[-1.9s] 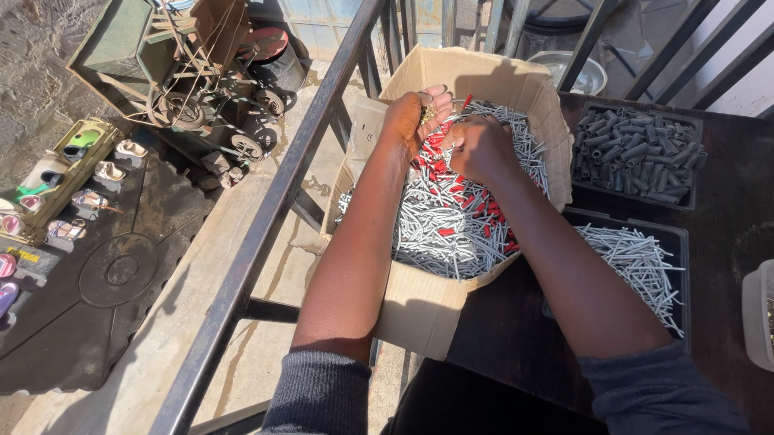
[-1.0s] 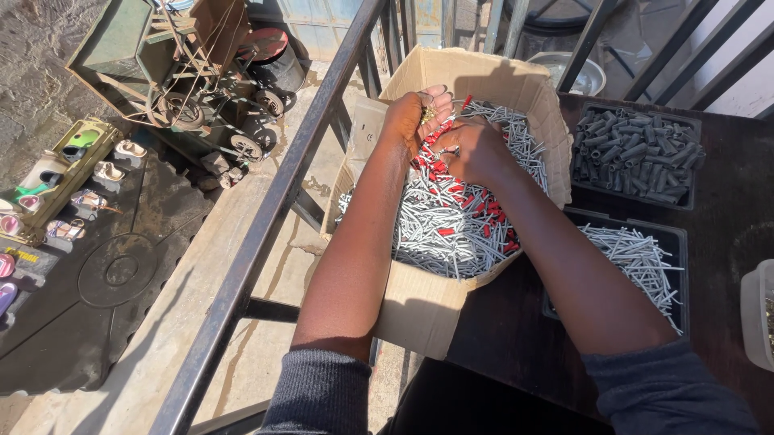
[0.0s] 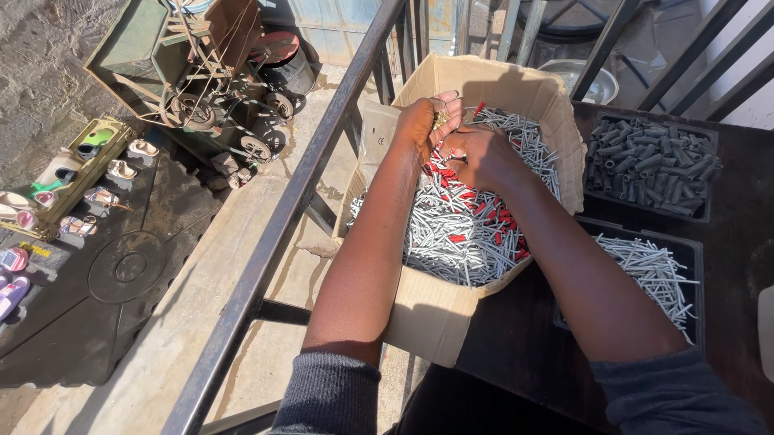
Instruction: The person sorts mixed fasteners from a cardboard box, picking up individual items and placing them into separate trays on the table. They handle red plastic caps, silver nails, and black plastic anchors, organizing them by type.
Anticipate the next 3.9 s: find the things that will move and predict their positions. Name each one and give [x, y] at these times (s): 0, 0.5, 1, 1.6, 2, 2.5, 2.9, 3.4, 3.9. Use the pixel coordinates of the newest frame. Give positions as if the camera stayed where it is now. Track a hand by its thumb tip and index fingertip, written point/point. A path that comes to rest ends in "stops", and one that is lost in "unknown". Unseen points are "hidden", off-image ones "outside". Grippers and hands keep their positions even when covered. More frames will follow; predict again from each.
left hand: [441, 105]/[453, 96] [448, 103]/[458, 96] [454, 105]/[464, 106] [442, 110]/[452, 96] [443, 110]/[453, 97] [443, 108]/[453, 95] [443, 109]/[452, 95] [430, 84]/[453, 91] [425, 82]/[457, 94]
right hand: [448, 165]/[447, 159] [450, 165]/[445, 165] [471, 116]/[467, 108] [458, 164]/[449, 157] [451, 166]/[448, 160] [457, 168]/[453, 163] [455, 165]/[452, 161] stops

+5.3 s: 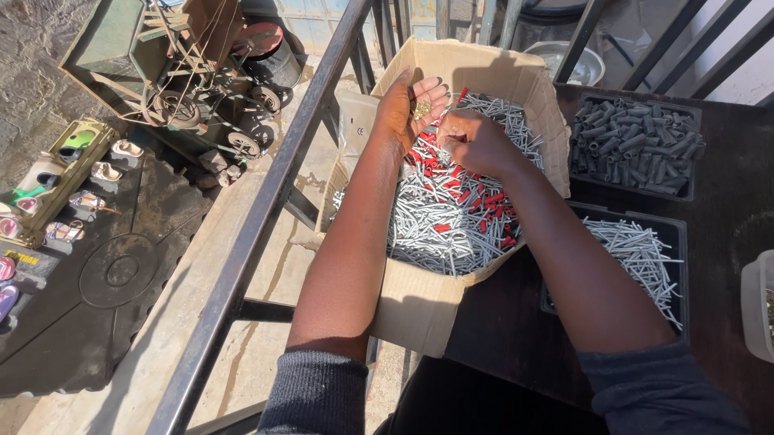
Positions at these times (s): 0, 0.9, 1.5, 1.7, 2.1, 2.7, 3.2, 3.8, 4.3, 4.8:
left hand: [409, 69]/[438, 81] [393, 64]/[417, 69] stops
right hand: [443, 141]/[441, 135] [443, 137]/[430, 124] [434, 140]/[426, 123] [439, 142]/[428, 130] [464, 125]/[457, 109] [481, 119]/[480, 123] [458, 123]/[472, 132] [469, 125]/[461, 116] [472, 125]/[473, 120] [467, 133]/[461, 125]

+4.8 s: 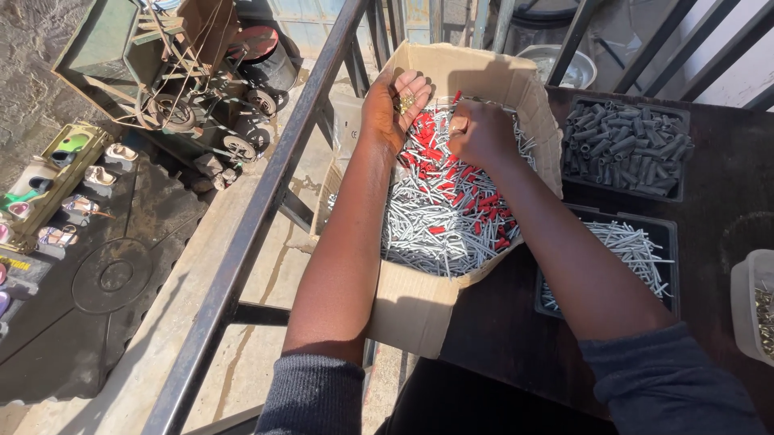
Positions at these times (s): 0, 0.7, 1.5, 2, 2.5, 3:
handful of small brass fasteners: [405, 103] [404, 104] [406, 102] [406, 103] [418, 114] [438, 137]
left hand: [389, 69]/[414, 73] [390, 66]/[406, 72] [389, 67]/[405, 71] [389, 69]/[415, 73] [427, 82]/[438, 90] [450, 104]/[466, 117]
right hand: [460, 137]/[454, 128] [457, 135]/[451, 135] [478, 115]/[471, 112] [453, 142]/[445, 111] [479, 104]/[472, 94] [472, 107]/[464, 97]

